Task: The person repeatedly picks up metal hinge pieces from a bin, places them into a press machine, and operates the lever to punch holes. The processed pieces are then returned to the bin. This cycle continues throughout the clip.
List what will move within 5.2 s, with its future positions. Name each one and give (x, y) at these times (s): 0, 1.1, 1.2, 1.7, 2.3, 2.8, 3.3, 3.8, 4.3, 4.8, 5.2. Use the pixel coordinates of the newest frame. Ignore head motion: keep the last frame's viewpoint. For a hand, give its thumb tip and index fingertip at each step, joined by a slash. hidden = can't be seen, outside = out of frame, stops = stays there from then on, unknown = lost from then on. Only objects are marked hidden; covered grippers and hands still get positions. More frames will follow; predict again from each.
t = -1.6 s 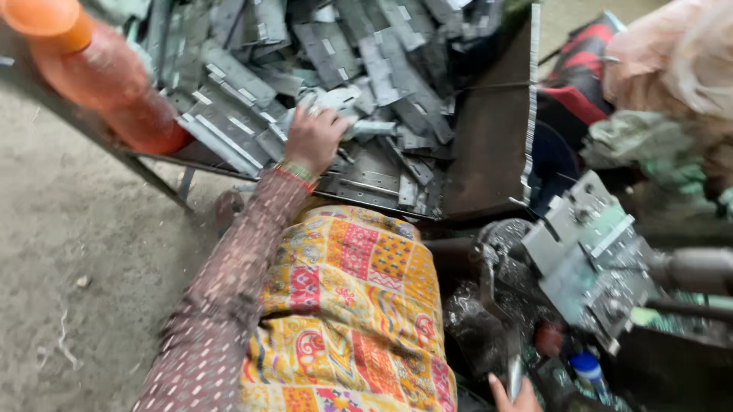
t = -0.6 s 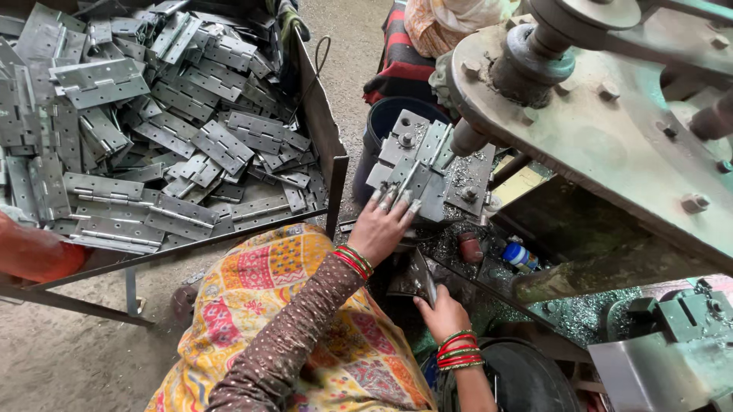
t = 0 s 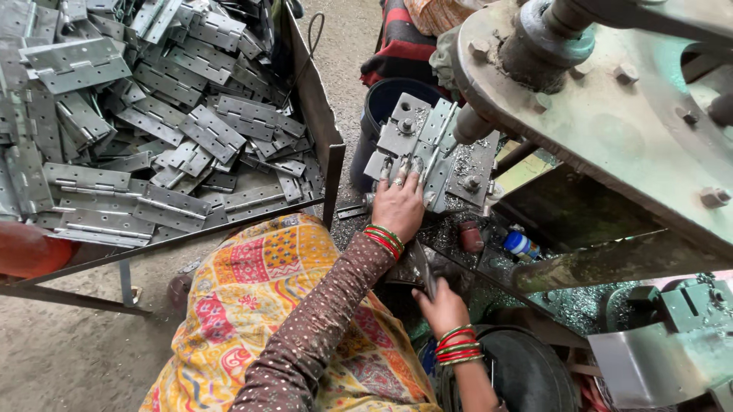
metal machine lever: (428, 282) (417, 286) (428, 276) (414, 291) (410, 290) (423, 291) (430, 283) (433, 284) (432, 283) (418, 295) (426, 283)
steel hinge: (425, 174) (425, 159) (426, 159) (430, 160) (434, 146) (438, 138) (433, 146) (427, 185) (402, 171) (428, 178) (426, 171)
left hand: (420, 196)/(416, 180) (417, 187)/(412, 178) (417, 188)/(411, 181) (425, 184)/(417, 171) (426, 174)/(422, 166) (427, 165)/(422, 167) (424, 180)/(419, 178) (431, 204)/(430, 196) (420, 190)/(396, 161) (430, 197)/(424, 176) (426, 195)/(416, 181)
right hand: (416, 294)/(435, 292) (405, 296)/(422, 294) (412, 291)/(432, 289) (405, 295)/(417, 294) (401, 296)/(415, 294) (411, 299)/(428, 297) (424, 291)/(440, 287) (425, 288)/(440, 279) (424, 288)/(441, 278) (409, 301)/(423, 298) (413, 292)/(429, 293)

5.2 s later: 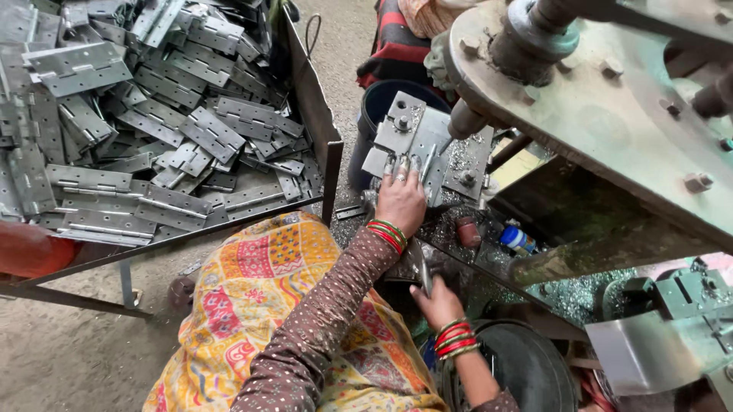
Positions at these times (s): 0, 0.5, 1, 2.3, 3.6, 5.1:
metal machine lever: (425, 278) (414, 285) (410, 287) (416, 288) (466, 274) (430, 272)
steel hinge: (423, 167) (425, 167) (424, 155) (436, 130) stops
steel hinge: (212, 135) (212, 135) (212, 135) (212, 135) (202, 137) (251, 127)
left hand: (422, 190)/(412, 176) (419, 193)/(412, 186) (416, 182)/(411, 174) (424, 167)/(422, 159) (236, 149)/(220, 132) (209, 175)/(205, 163)
right hand: (413, 288)/(429, 288) (407, 293)/(419, 290) (397, 293)/(409, 293) (403, 295)/(415, 293) (443, 285)/(454, 282) (416, 284)/(427, 288)

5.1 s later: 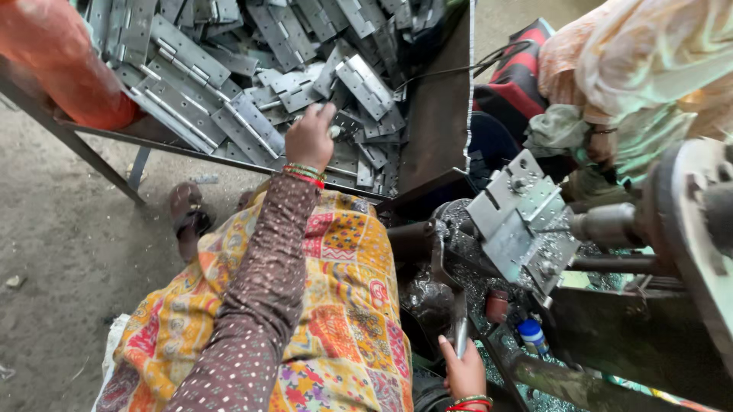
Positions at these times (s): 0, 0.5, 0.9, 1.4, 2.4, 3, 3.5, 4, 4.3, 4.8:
metal machine lever: (460, 335) (453, 344) (452, 346) (451, 346) (453, 346) (471, 352) (459, 344) (439, 337) (447, 336) (432, 345)
steel hinge: (340, 124) (439, 146) (463, 185) (470, 207) (521, 256) (520, 257) (519, 266) (527, 247) (525, 250) (526, 256)
left hand: (326, 127)/(330, 114) (418, 174)/(429, 166) (467, 207)/(467, 210) (469, 224)/(481, 219) (500, 282)/(531, 280) (497, 290)/(517, 289) (512, 293)/(521, 260) (513, 276)/(508, 260) (505, 277)/(504, 262) (501, 273)/(504, 259)
right hand: (442, 339)/(447, 346) (436, 345)/(443, 358) (434, 348)/(444, 360) (435, 349)/(445, 361) (440, 346)/(448, 353) (455, 348)/(463, 356) (446, 342)/(460, 349) (423, 341)/(432, 346) (431, 343)/(443, 350) (421, 344)/(435, 349)

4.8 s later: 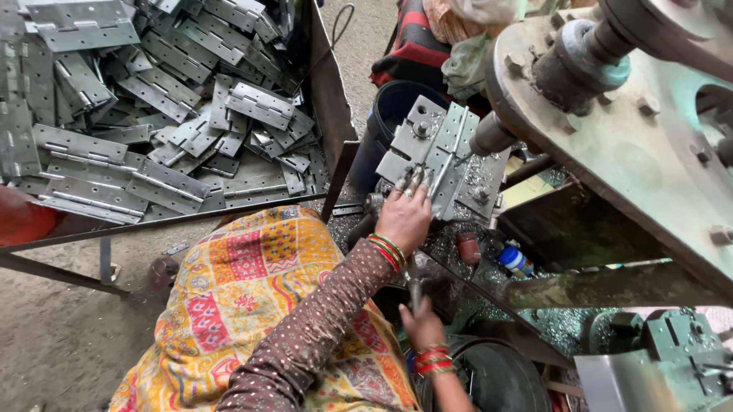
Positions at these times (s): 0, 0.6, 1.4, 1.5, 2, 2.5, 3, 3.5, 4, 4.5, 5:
metal machine lever: (416, 296) (415, 291) (428, 286) (420, 291) (427, 287) (417, 292) (409, 286) (427, 284) stops
steel hinge: (458, 129) (462, 113) hidden hidden hidden hidden hidden hidden hidden hidden hidden
steel hinge: (439, 180) (441, 158) (449, 153) (450, 152) (453, 142) (453, 138) (460, 132) (437, 186) (443, 161) (418, 169) (438, 187)
left hand: (425, 205)/(424, 192) (432, 188)/(430, 179) (437, 188)/(434, 183) (441, 178)/(438, 168) (435, 170)/(434, 166) (438, 166)/(432, 166) (439, 161)/(437, 161) (422, 216)/(424, 198) (463, 172)/(452, 164) (414, 161)/(409, 134) (437, 214)/(427, 199)
right hand: (404, 301)/(421, 299) (407, 296)/(420, 296) (413, 302)/(428, 306) (410, 298)/(424, 302) (412, 304)/(429, 311) (405, 298)/(419, 298) (393, 293)/(404, 295) (413, 290)/(430, 293) (415, 291)/(427, 298) stops

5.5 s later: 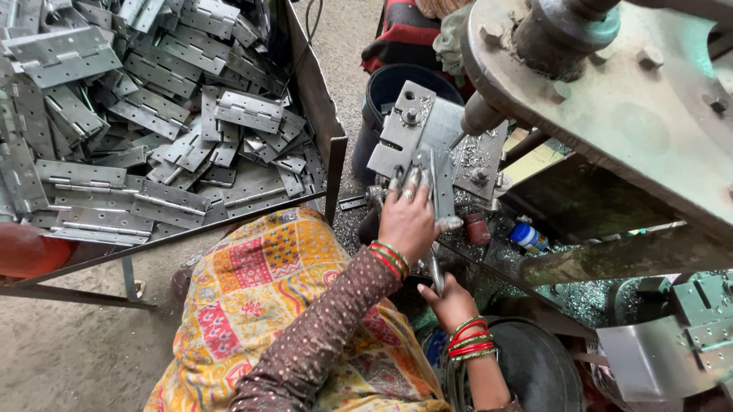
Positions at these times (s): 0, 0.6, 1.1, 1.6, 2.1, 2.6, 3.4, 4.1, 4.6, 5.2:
metal machine lever: (436, 276) (419, 285) (431, 275) (419, 290) (421, 286) (413, 285) (426, 284) (422, 287) (414, 280) (449, 267)
steel hinge: (432, 183) (428, 161) (431, 148) (427, 156) (439, 131) (438, 135) (448, 120) (440, 127) (442, 116) (442, 124)
left hand: (442, 222)/(423, 199) (421, 187)/(418, 172) (423, 180)/(417, 173) (417, 184)/(415, 176) (433, 170)/(429, 164) (429, 170)/(426, 163) (439, 153)/(436, 149) (428, 157)/(425, 153) (428, 152)/(425, 152) (350, 197)/(343, 167)
right hand: (422, 288)/(439, 290) (409, 287)/(423, 288) (419, 289)/(434, 293) (410, 295)/(426, 294) (409, 292)/(421, 293) (407, 292)/(421, 291) (412, 293)/(423, 295) (412, 291)/(426, 291) (407, 289)/(419, 290) (438, 282)/(456, 285)

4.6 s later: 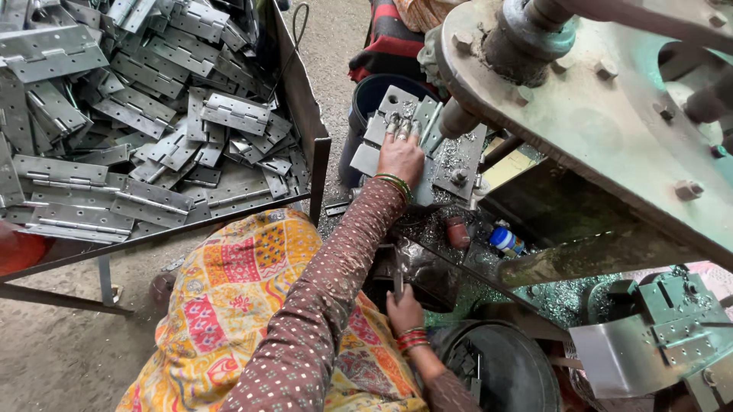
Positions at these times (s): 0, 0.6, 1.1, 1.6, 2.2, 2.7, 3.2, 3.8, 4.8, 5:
metal machine lever: (399, 284) (433, 271) (448, 267) (441, 270) (428, 274) (427, 273) (421, 274) (417, 278) (419, 281) (406, 291)
steel hinge: (152, 204) (152, 204) (139, 205) (136, 205) (218, 205) (221, 202) (225, 198) (406, 216) (414, 178) (414, 175)
left hand: (413, 158)/(411, 158) (338, 199)/(331, 169) (210, 188)/(179, 181) (185, 197)/(157, 187) (214, 212)/(195, 201) (232, 211)/(216, 210) (220, 202)/(212, 188) (414, 237)/(415, 226) (405, 209)/(406, 198) (405, 205)/(404, 196)
right hand: (391, 293)/(403, 294) (421, 285)/(438, 289) (432, 280)/(446, 281) (425, 284)/(437, 285) (412, 286)/(424, 289) (411, 284)/(424, 287) (405, 284)/(419, 287) (404, 290)/(422, 290) (407, 293)/(423, 294) (397, 296)/(410, 297)

